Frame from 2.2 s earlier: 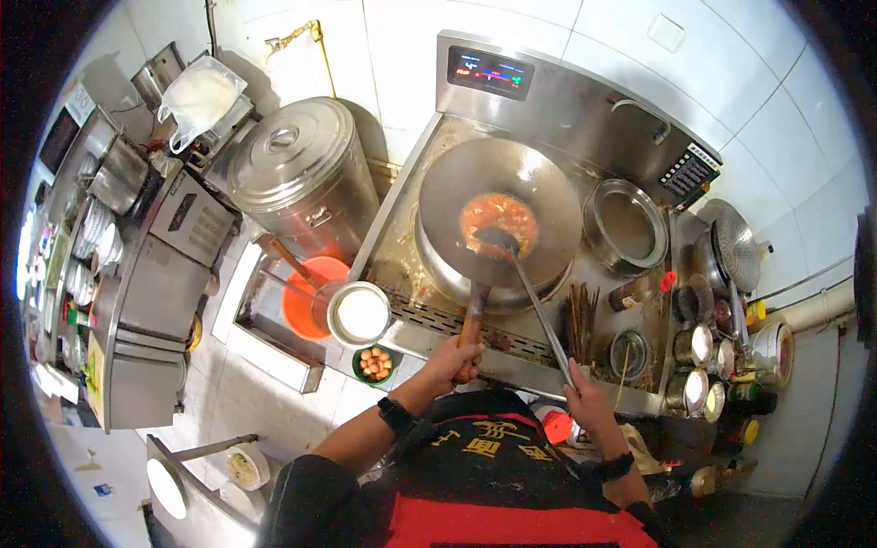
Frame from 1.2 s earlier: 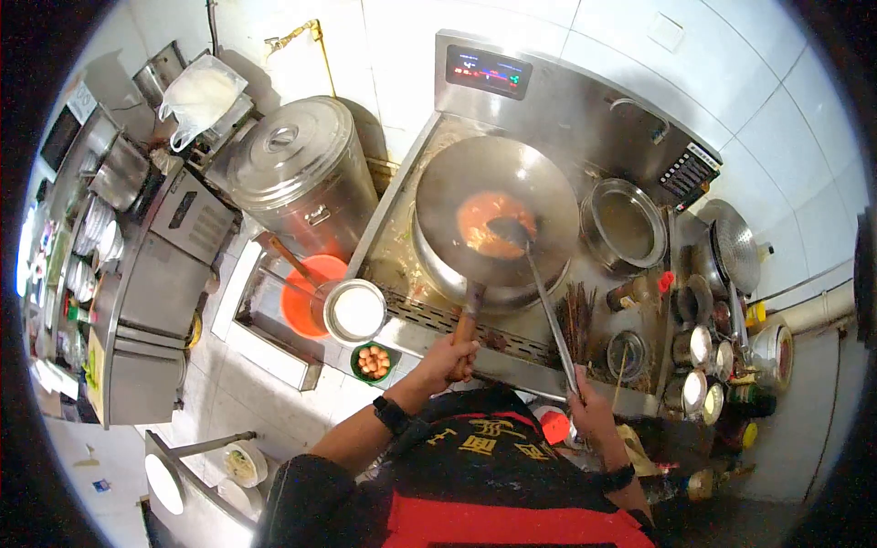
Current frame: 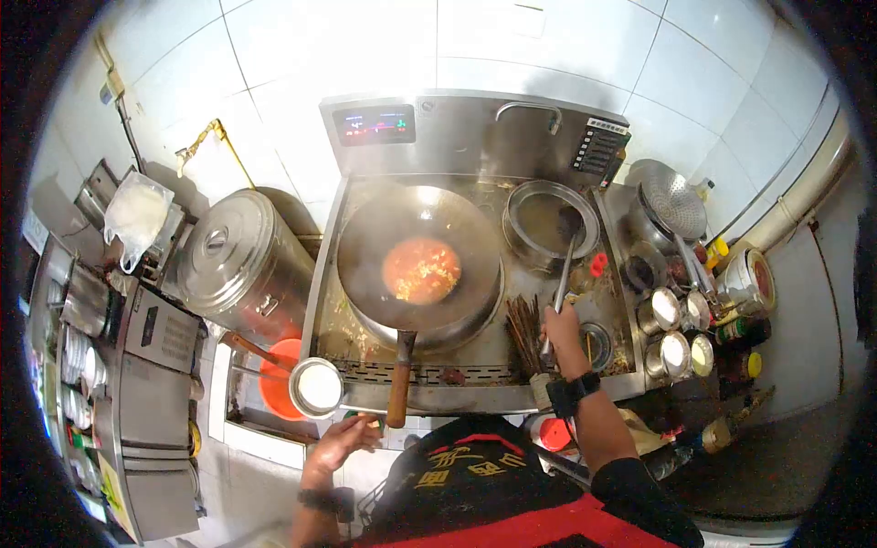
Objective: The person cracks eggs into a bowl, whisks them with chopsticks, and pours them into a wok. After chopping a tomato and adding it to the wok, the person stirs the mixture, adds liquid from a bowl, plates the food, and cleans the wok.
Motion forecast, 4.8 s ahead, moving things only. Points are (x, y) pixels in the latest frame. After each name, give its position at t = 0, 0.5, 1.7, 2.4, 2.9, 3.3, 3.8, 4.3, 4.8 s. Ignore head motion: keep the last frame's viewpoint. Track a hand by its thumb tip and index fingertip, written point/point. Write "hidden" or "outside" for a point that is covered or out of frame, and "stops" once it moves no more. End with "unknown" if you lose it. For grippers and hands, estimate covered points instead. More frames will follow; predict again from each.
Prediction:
long-handled steel ladle: (565, 277) (576, 273) (514, 300) (343, 366) (358, 363) (370, 362) (384, 350) (421, 329) (494, 317)
steel bowl of white liquid: (317, 386) (317, 386) (318, 380) (304, 338) (312, 329) (318, 321) (333, 305) (361, 279) (380, 250)
left hand: (361, 422)/(376, 421) (308, 440)/(320, 441) (311, 405)/(313, 400) (298, 365)/(299, 361) (303, 357)/(305, 351) (308, 345)/(311, 338) (323, 329)/(326, 321) (350, 300)/(353, 294) (370, 270)/(368, 271)
right hand: (548, 304)/(550, 311) (565, 290)/(566, 294) (569, 353)/(552, 349) (448, 430)/(426, 395) (460, 433)/(446, 394) (468, 433)/(453, 390) (477, 426)/(467, 385) (503, 412)/(494, 372) (551, 395)/(551, 361)

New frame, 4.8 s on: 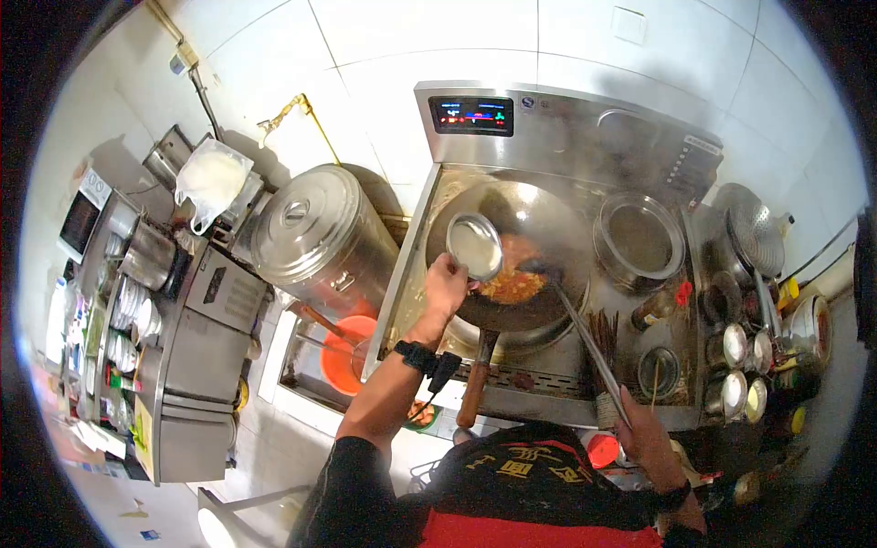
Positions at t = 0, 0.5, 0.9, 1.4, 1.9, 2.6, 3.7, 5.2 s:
long-handled steel ladle: (584, 336) (537, 325) (533, 315) (541, 331) (556, 336) (563, 328) (600, 325) (600, 325)
steel bowl of white liquid: (474, 247) (481, 224) (483, 225) (482, 221) (477, 219) (393, 343) (626, 362) hidden
left hand: (463, 267)/(461, 268) (471, 246)/(468, 249) (472, 245)/(469, 246) (473, 243)/(470, 245) (465, 245)/(457, 245) (378, 368)/(382, 359) (593, 373)/(597, 368) (507, 388)/(507, 393)
right hand: (619, 420)/(627, 386) (568, 398)/(575, 366) (565, 389)/(574, 359) (578, 398)/(582, 369) (586, 399)/(590, 367) (586, 392)/(594, 364) (653, 395)/(644, 393) (697, 357)/(695, 335)

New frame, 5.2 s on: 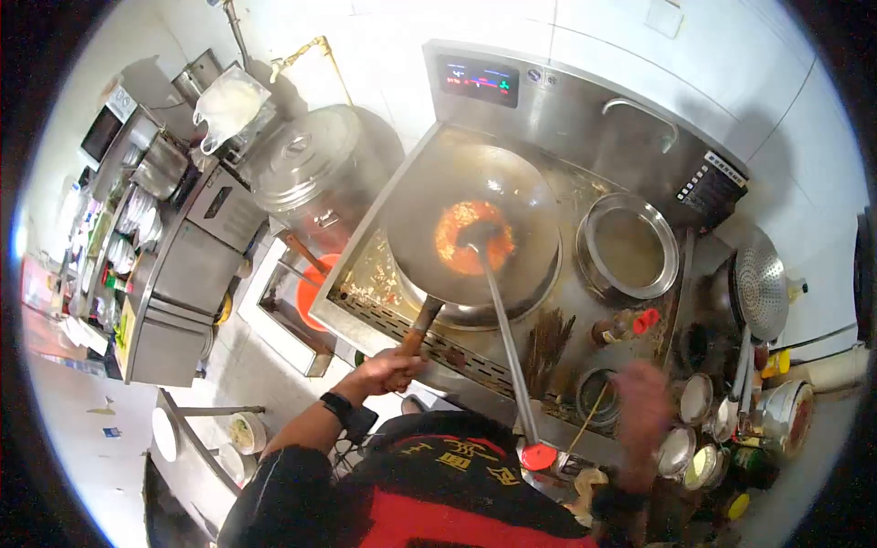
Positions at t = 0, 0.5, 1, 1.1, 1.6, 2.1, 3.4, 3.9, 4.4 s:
large metal wok with wooden handle: (473, 227) (456, 231) (457, 232) (459, 232) (460, 230) (460, 230) (460, 230) (451, 245) hidden
long-handled steel ladle: (504, 326) (481, 289) (426, 323) (418, 311) (437, 295) (449, 282) (456, 267) (437, 326) hidden
left hand: (417, 357)/(419, 363) (401, 354)/(401, 363) (397, 352)/(396, 361) (396, 351)/(397, 360) (397, 380)/(405, 392) (408, 371)/(412, 371) (396, 380)/(409, 385) (411, 356)/(409, 367) unknown
right hand: (625, 401)/(635, 374) (496, 346)/(516, 316) (468, 395)/(484, 362) (461, 380)/(477, 349) (485, 377)/(496, 343) (491, 388)/(510, 355) (499, 345)/(517, 311) (515, 385)/(516, 354) unknown

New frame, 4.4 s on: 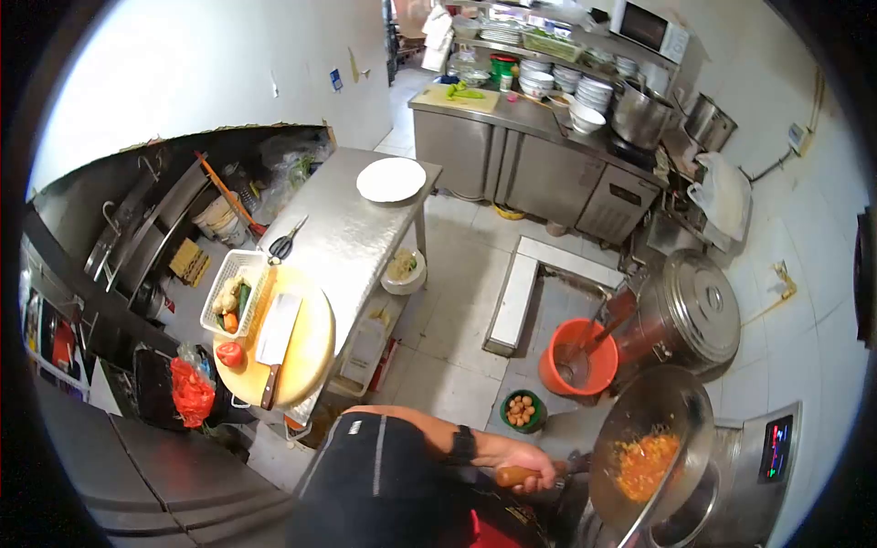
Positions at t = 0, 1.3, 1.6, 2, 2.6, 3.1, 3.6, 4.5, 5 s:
large metal wok with wooden handle: hidden (351, 151) (349, 150) (356, 148) (346, 138) (336, 127) (341, 124) (526, 280) (672, 471)
long-handled steel ladle: hidden (421, 150) (416, 156) (424, 159) (429, 173) (424, 177) (437, 174) (556, 317) outside

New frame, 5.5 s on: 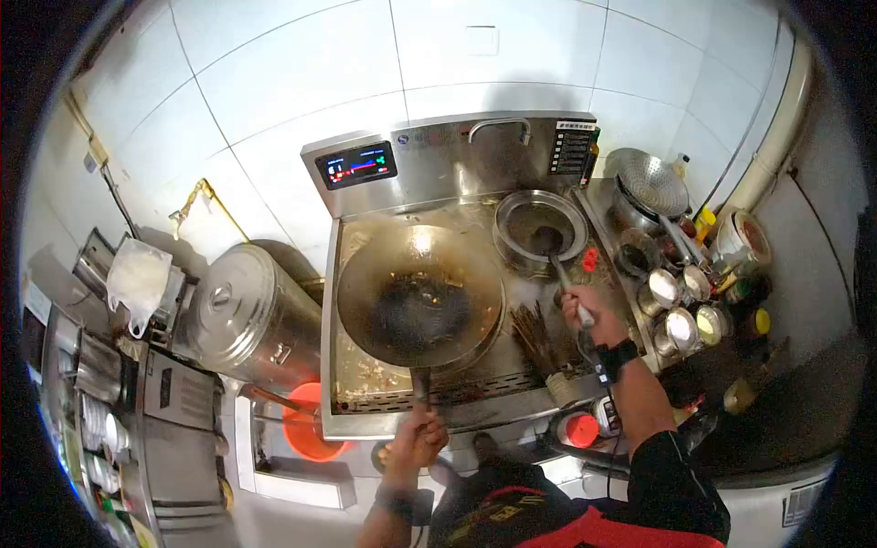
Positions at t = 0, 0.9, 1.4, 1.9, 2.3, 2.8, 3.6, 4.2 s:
long-handled steel ladle: (566, 282) (531, 283) (555, 274) (525, 320) (553, 284) (571, 280) (432, 349) (391, 351)
bamboo wok brush: (543, 353) (543, 353) (543, 353) (543, 353) (543, 353) (543, 353) (543, 353) (475, 303)
left hand: (426, 412)/(432, 414) (452, 436)/(443, 429) (445, 454)/(442, 451) (444, 419)/(455, 419) (436, 422)/(432, 426) (426, 421)/(425, 427) (400, 418)/(395, 422) (338, 415)/(338, 410)
right hand: (573, 286)/(571, 296) (545, 353)/(550, 325) (566, 282)/(568, 292) (576, 335)/(541, 345) (560, 328)/(565, 305) (591, 287)/(595, 299) (469, 399)/(473, 392) (499, 351)/(503, 326)

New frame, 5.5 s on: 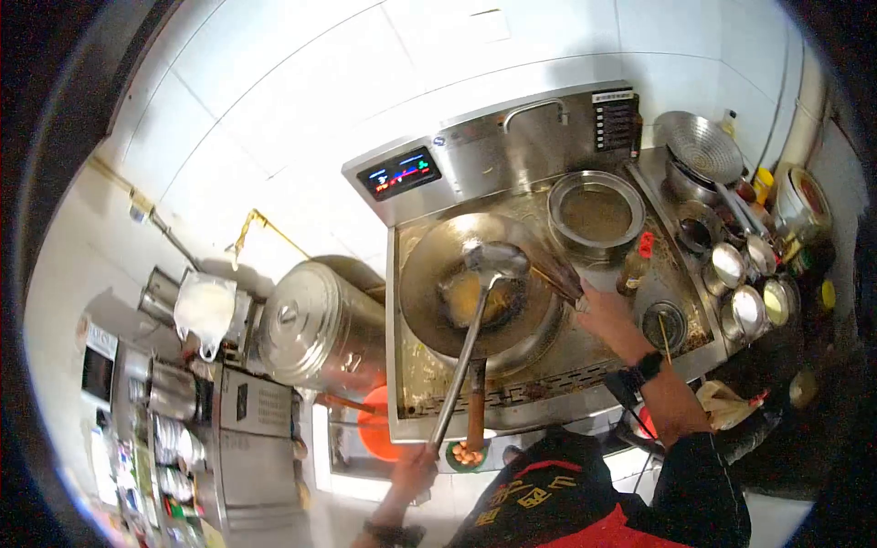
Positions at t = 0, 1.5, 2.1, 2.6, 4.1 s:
large metal wok with wooden handle: (476, 288) (471, 285) (465, 291) (466, 292) (501, 270)
long-handled steel ladle: (467, 349) (601, 386) (601, 386) (601, 386) (609, 337)
bamboo wok brush: (551, 275) (469, 317) (515, 301) (506, 285) (594, 343)
left hand: (431, 449)/(435, 459) (468, 415)/(484, 416) (487, 417)/(485, 425) (485, 412)/(483, 419) (510, 444)/(492, 434)
right hand: (578, 318)/(582, 277) (490, 338)/(473, 310) (538, 315)/(515, 294) (522, 301)/(506, 283) (615, 402)/(621, 357)

